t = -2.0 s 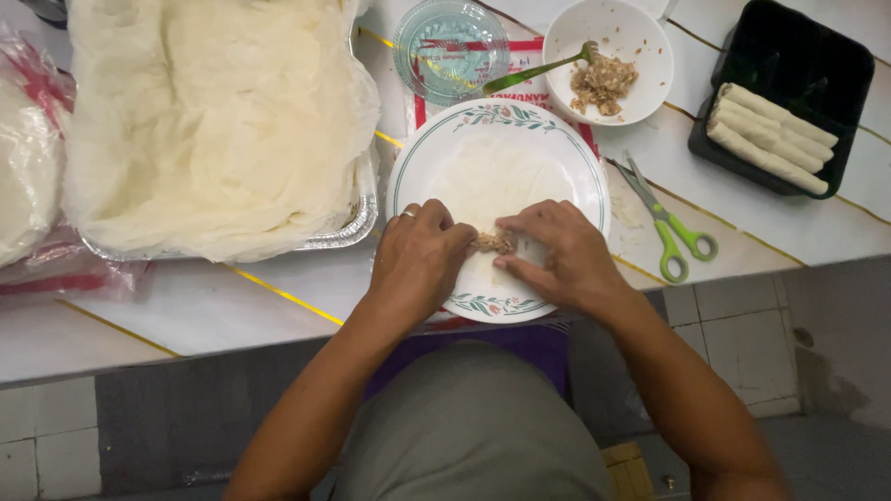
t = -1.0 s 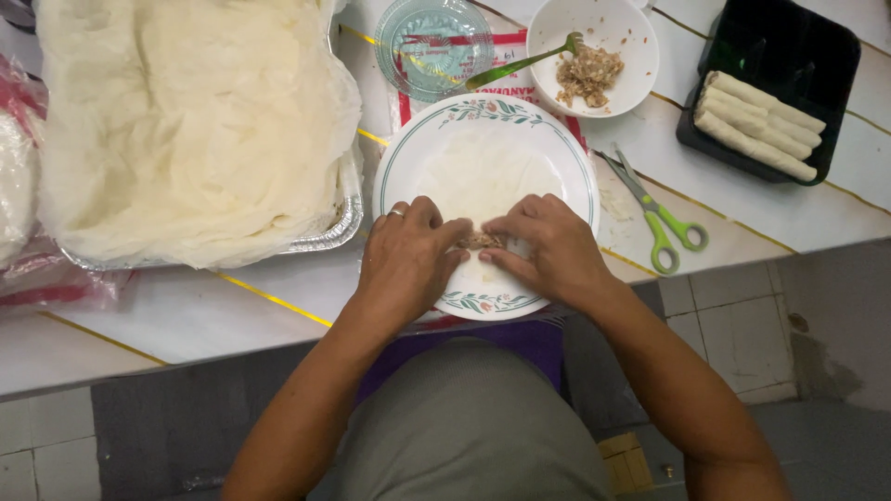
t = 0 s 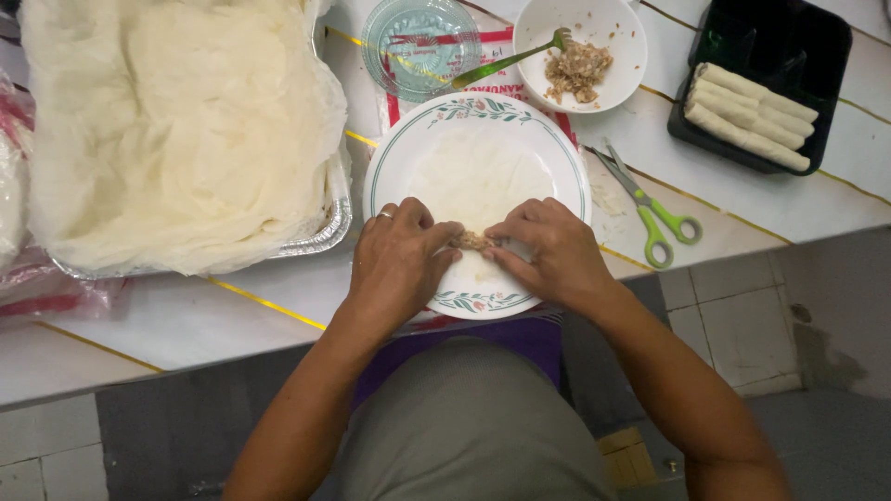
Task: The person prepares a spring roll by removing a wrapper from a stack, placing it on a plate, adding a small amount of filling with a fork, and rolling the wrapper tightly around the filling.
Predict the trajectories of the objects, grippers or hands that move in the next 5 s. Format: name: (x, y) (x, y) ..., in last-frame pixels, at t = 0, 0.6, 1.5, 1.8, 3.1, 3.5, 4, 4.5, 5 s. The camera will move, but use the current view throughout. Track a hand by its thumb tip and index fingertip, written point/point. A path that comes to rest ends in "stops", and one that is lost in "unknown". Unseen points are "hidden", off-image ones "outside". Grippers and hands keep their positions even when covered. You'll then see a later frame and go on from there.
right hand: (493, 250)/(490, 231) (480, 248)/(472, 241) (474, 249)/(477, 228) (471, 245)/(470, 233) (496, 243)/(494, 229) (491, 248)/(485, 237) (494, 252)/(492, 229) (513, 245)/(506, 228) (508, 244)/(504, 222)

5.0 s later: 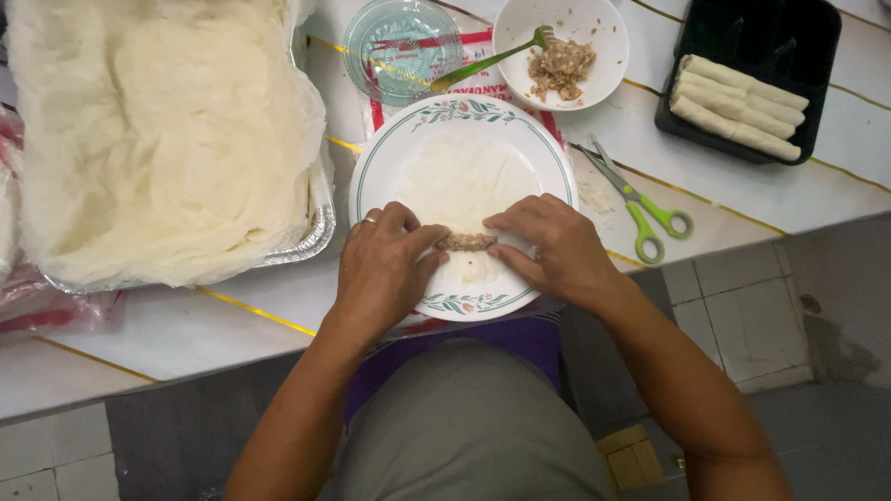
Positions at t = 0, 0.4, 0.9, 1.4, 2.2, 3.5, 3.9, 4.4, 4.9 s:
small log of brown minced filling: (466, 242) (466, 242) (469, 242) (468, 243) (466, 243) (453, 245) stops
left hand: (435, 248)/(444, 236) (436, 249)/(443, 238) (436, 251)/(442, 237) (436, 251)/(444, 236) (438, 253)/(444, 235) (432, 254)/(438, 240) (432, 257)/(436, 238) (430, 259)/(430, 233) (421, 266)/(426, 223)
right hand: (494, 245)/(489, 223) (491, 245)/(487, 233) (516, 236)/(507, 221) (497, 249)/(495, 234) (495, 247)/(490, 232) (466, 246)/(465, 238) (455, 246)/(454, 234) (449, 243)/(446, 235) (444, 249)/(445, 232)

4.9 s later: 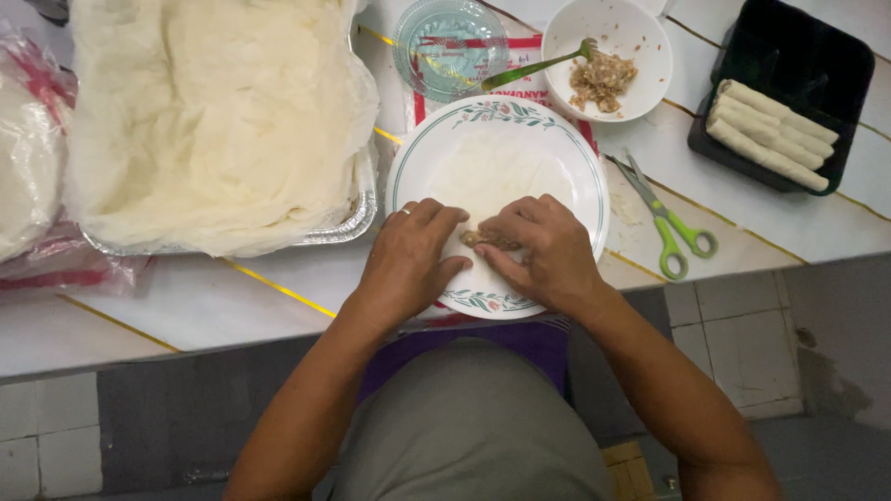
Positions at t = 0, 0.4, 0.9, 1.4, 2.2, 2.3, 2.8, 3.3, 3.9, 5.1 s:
left hand: (455, 259)/(465, 217) (455, 261)/(461, 236) stops
right hand: (481, 244)/(483, 228) (479, 239)/(482, 229) (487, 247)/(488, 228) (479, 241)/(477, 231) (487, 242)/(486, 227) (487, 242)/(488, 226) (472, 242)/(471, 229) (500, 245)/(496, 232) (484, 244)/(484, 232) (479, 247)/(480, 232)

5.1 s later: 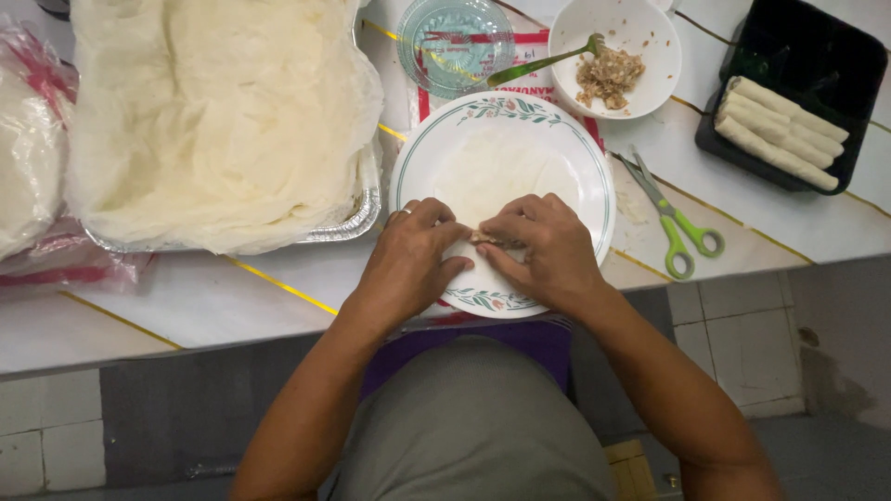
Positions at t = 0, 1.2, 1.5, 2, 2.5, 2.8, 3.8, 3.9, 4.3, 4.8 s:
right hand: (484, 244)/(485, 229) (507, 247)/(509, 219) (519, 250)/(518, 224) (529, 248)/(525, 230) (509, 246)/(510, 231) (506, 245)/(507, 227) (498, 239)/(495, 232) (498, 242)/(496, 231) (492, 238)/(489, 231) (493, 239)/(488, 230)

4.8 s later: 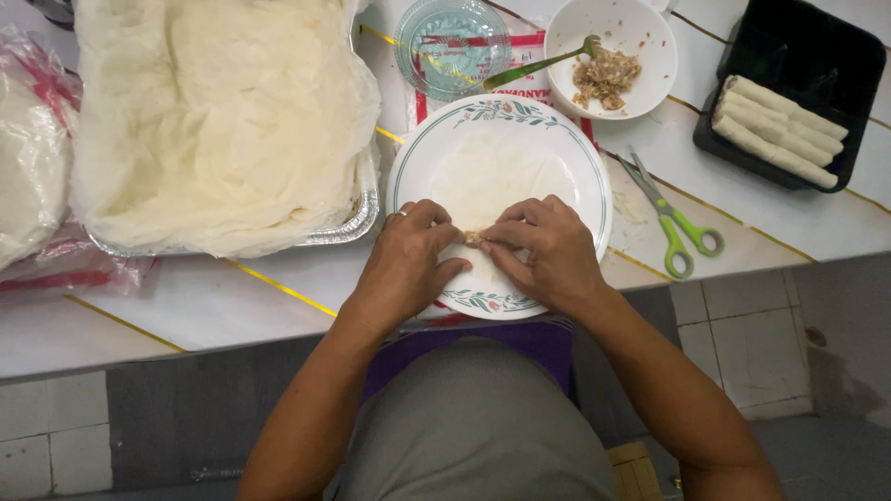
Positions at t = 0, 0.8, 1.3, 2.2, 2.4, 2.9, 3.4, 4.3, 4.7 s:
right hand: (490, 241)/(486, 232) (485, 249)/(486, 227) (475, 238)/(474, 230) (491, 247)/(491, 235) (483, 247)/(482, 233) (496, 250)/(503, 231) (500, 249)/(499, 235) (498, 252)/(499, 233) (537, 263)/(536, 225)

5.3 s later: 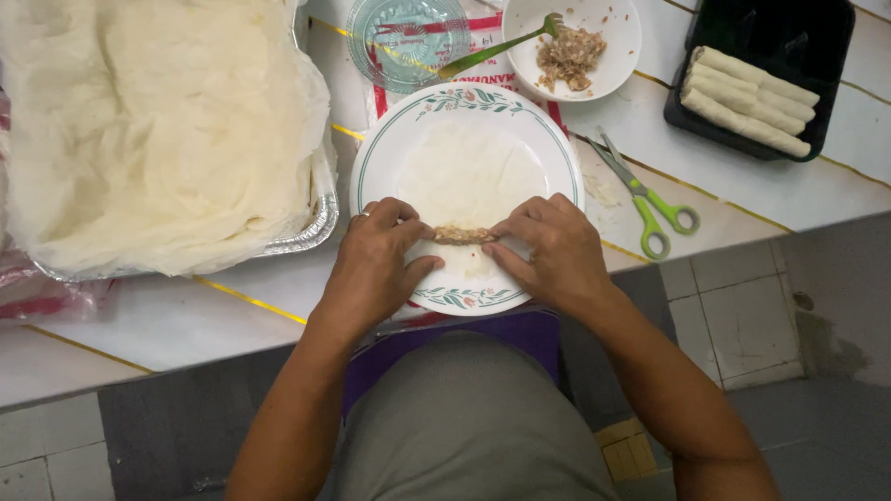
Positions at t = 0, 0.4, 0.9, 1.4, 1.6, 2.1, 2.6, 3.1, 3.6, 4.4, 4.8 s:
right hand: (494, 242)/(494, 232) (492, 242)/(491, 223) (502, 243)/(501, 218) (508, 240)/(500, 239) (508, 235)/(504, 232) (489, 239)/(478, 225) (489, 243)/(486, 223) (505, 251)/(502, 214) (489, 238)/(486, 227) (502, 238)/(500, 224) (507, 240)/(504, 221)

